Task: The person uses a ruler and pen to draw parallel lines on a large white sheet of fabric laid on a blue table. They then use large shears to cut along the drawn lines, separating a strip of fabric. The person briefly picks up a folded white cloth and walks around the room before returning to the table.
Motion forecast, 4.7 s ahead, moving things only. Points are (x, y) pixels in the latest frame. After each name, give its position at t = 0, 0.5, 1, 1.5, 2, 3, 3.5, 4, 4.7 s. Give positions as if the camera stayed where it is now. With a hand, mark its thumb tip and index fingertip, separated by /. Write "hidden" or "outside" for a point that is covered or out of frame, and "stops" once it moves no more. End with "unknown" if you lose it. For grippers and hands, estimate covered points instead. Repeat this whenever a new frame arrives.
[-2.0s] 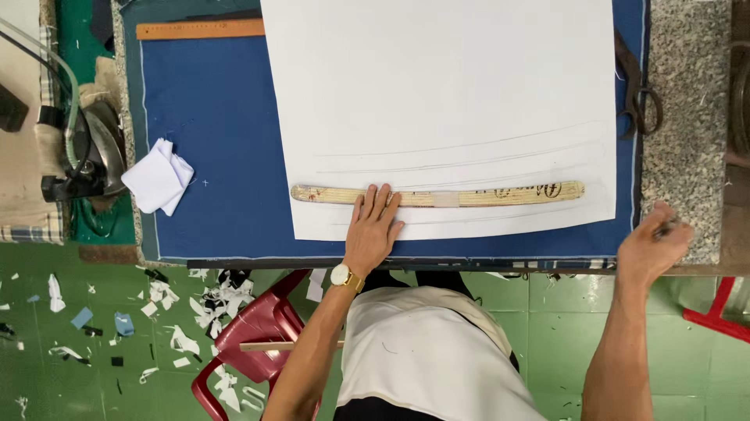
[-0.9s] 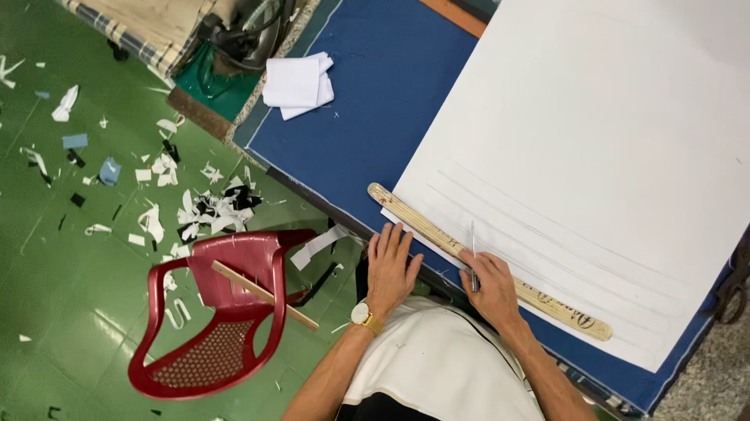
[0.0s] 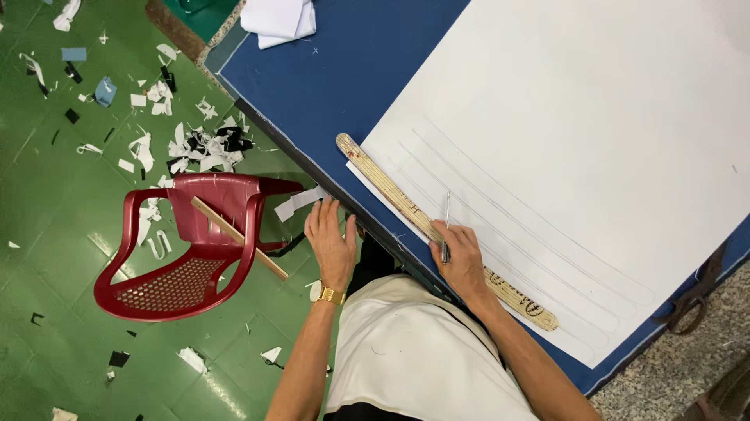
silver pen: (446, 227) (464, 229) (454, 233) (448, 233) (447, 232) (448, 230) (447, 230) (447, 231) (401, 172)
left hand: (353, 217)/(338, 202) (376, 225)/(363, 210) (372, 216)/(359, 201) (390, 211)/(374, 191) (389, 202)/(370, 180) (392, 195)/(359, 166) (394, 197)/(354, 166) (395, 198)/(363, 169) (395, 198)/(365, 172)
right hand: (433, 241)/(432, 223) (446, 246)/(450, 224) (439, 250)/(440, 229) (436, 251)/(434, 230) (436, 251)/(433, 231) (434, 249)/(434, 229) (434, 250)/(432, 229) (432, 251)/(431, 230) (397, 171)/(389, 165)

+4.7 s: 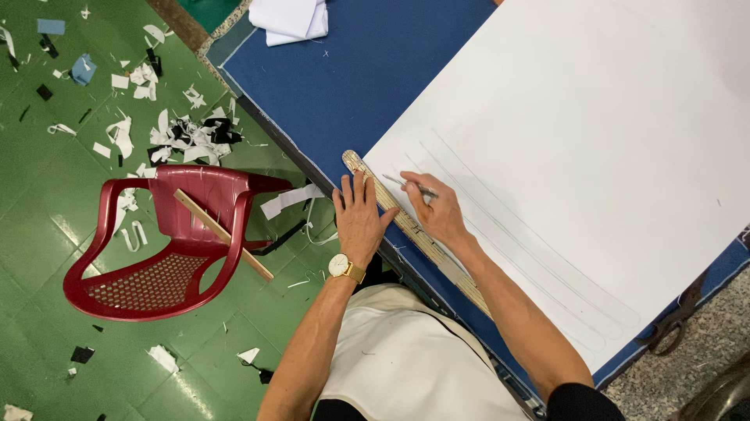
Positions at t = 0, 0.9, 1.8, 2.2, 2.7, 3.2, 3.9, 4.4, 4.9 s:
curved beige ruler with black lettering: (436, 256) (437, 254) (447, 251) (453, 243) stops
silver pen: (411, 186) (447, 219) (477, 254) (483, 250) stops
left hand: (399, 209)/(370, 180) (400, 208)/(371, 181) (409, 199)/(370, 163) (406, 195)/(369, 158) (410, 192)/(370, 154) (407, 199)/(367, 160) (408, 198)/(369, 158) (408, 199)/(368, 157) (407, 199)/(380, 165)
right hand: (408, 184)/(399, 177) (436, 212)/(429, 212) (451, 270)/(456, 253) (458, 263)/(464, 246) (461, 260)/(468, 245) (460, 264)/(466, 250) stops

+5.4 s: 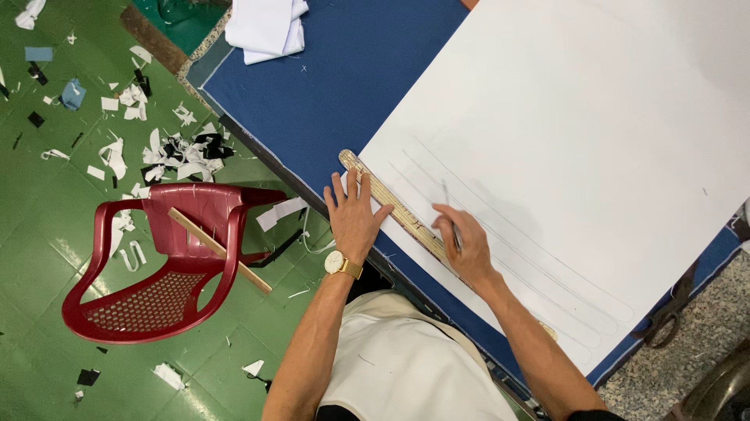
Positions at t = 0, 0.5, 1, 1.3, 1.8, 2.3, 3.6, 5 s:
curved beige ruler with black lettering: (442, 251) (441, 253) (440, 251) (443, 253) (451, 245) (451, 234) (453, 235) (465, 222)
silver pen: (451, 216) (385, 162) (444, 208) (464, 256) (476, 250) (479, 242) (484, 241) (499, 223)
left hand: (393, 208)/(366, 178) (392, 206)/(366, 177) (394, 208)/(367, 177) (393, 207)/(366, 178) (401, 198)/(360, 158) (404, 189)/(363, 148) (392, 178)/(355, 146) (356, 179)/(354, 150)
right hand: (440, 222)/(433, 209) (370, 161)/(369, 158) (433, 202)/(423, 203) (439, 274)/(448, 254) (453, 261)/(459, 245) (455, 252)/(462, 236) (458, 252)/(467, 236) (476, 239)/(482, 218)

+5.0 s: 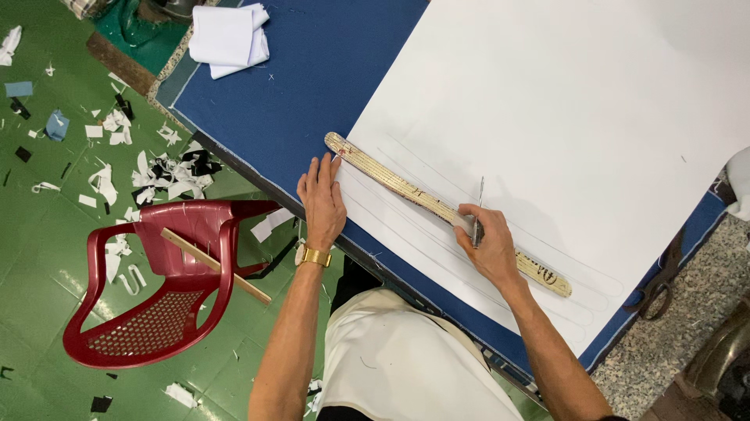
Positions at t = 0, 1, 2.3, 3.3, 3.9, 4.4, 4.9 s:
curved beige ruler with black lettering: (445, 214) (442, 229) stops
silver pen: (478, 212) (472, 229) (471, 231) (418, 189) (366, 173) (353, 182) (386, 178)
left hand: (334, 182)/(328, 153) (338, 186)/(332, 158) (372, 178)/(349, 160) (373, 179)/(344, 155) (366, 180)/(323, 151) (349, 184)/(319, 152) (371, 182)/(322, 149)
right hand: (457, 231)/(461, 208) (451, 244)/(456, 227) (451, 246)/(453, 230) (414, 187)/(401, 179) (358, 174)/(351, 164) (345, 180)/(340, 173) (373, 175)/(370, 170)

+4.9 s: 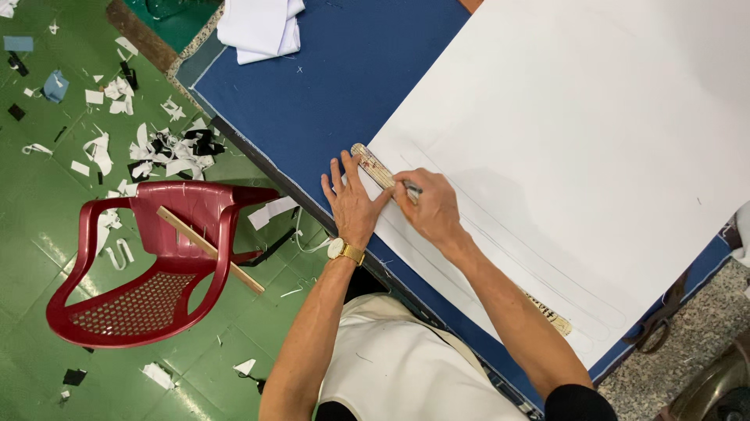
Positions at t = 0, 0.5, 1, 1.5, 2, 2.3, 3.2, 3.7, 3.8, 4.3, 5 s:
curved beige ruler with black lettering: (456, 246) (455, 246) (455, 248) (459, 248) (468, 236) (470, 234) stops
silver pen: (410, 189) (391, 152) (434, 180) (472, 239) (483, 229) (488, 227) stops
left hand: (390, 189)/(346, 151) (391, 190)/(350, 151) (393, 187)/(351, 150) (394, 189)/(352, 154) (407, 175)/(361, 136) (413, 180)/(368, 135) (364, 175)/(376, 144) (365, 174)/(377, 144) (367, 175)/(377, 144) (376, 174)/(373, 143) (407, 171)/(383, 149)
right hand: (397, 184)/(394, 179) (386, 153)/(383, 149) (424, 180)/(418, 184) (452, 257)/(457, 240) (461, 243)/(467, 228) (463, 241)/(471, 226) stops

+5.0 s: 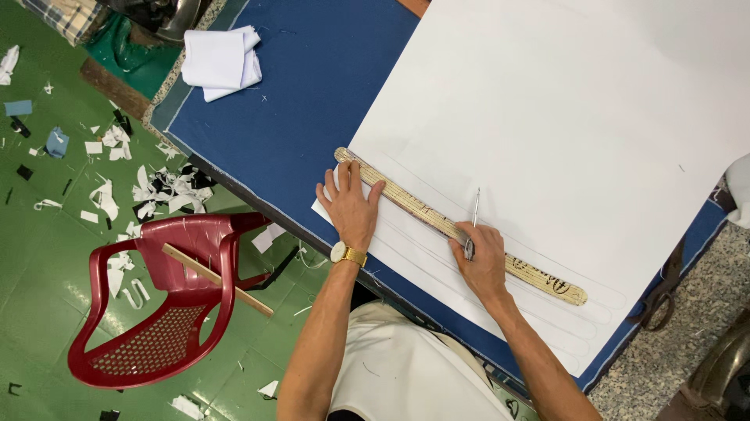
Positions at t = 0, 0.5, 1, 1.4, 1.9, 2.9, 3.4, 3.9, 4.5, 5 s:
silver pen: (473, 223) (429, 179) (365, 147) (432, 167) (428, 215) (390, 208) (393, 199) (382, 218) (361, 213) (446, 227)
left hand: (382, 181)/(356, 163) (384, 181)/(355, 162) (382, 186)/(354, 163) (385, 182)/(355, 162) (361, 163)/(358, 165) (408, 144)/(377, 166) (399, 135)/(371, 161) (410, 143)/(376, 160) (412, 142)/(377, 162) (414, 151)/(379, 167)
right hand: (453, 242)/(456, 226) (424, 180)/(416, 172) (359, 147)/(358, 146) (429, 161)/(422, 167) (421, 229)/(415, 214) (382, 207)/(372, 193) (391, 202)/(382, 194) (370, 211)/(362, 204) (353, 200)/(354, 198) (436, 232)/(432, 224)

